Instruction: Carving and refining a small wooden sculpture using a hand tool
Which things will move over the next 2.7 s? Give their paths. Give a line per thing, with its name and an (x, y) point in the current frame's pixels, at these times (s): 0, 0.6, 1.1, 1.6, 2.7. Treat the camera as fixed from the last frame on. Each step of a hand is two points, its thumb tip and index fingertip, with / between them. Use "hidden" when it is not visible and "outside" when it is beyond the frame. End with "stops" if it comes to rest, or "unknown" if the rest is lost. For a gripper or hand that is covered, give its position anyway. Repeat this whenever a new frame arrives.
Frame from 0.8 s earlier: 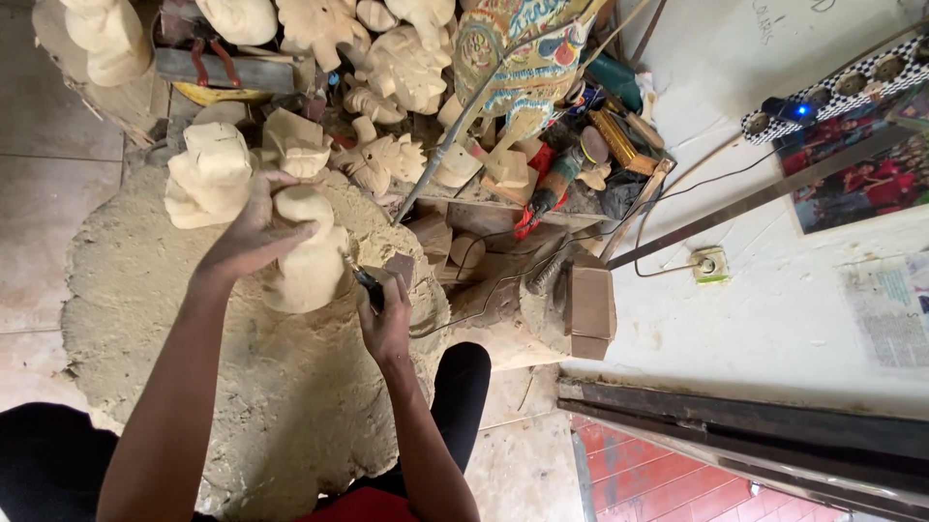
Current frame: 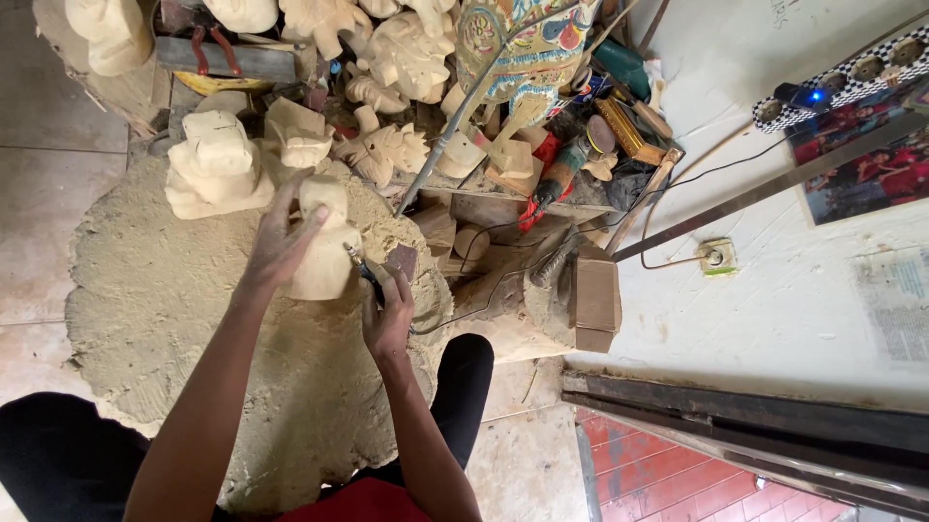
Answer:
left hand: (327, 204)/(310, 167) (346, 221)/(319, 168) stops

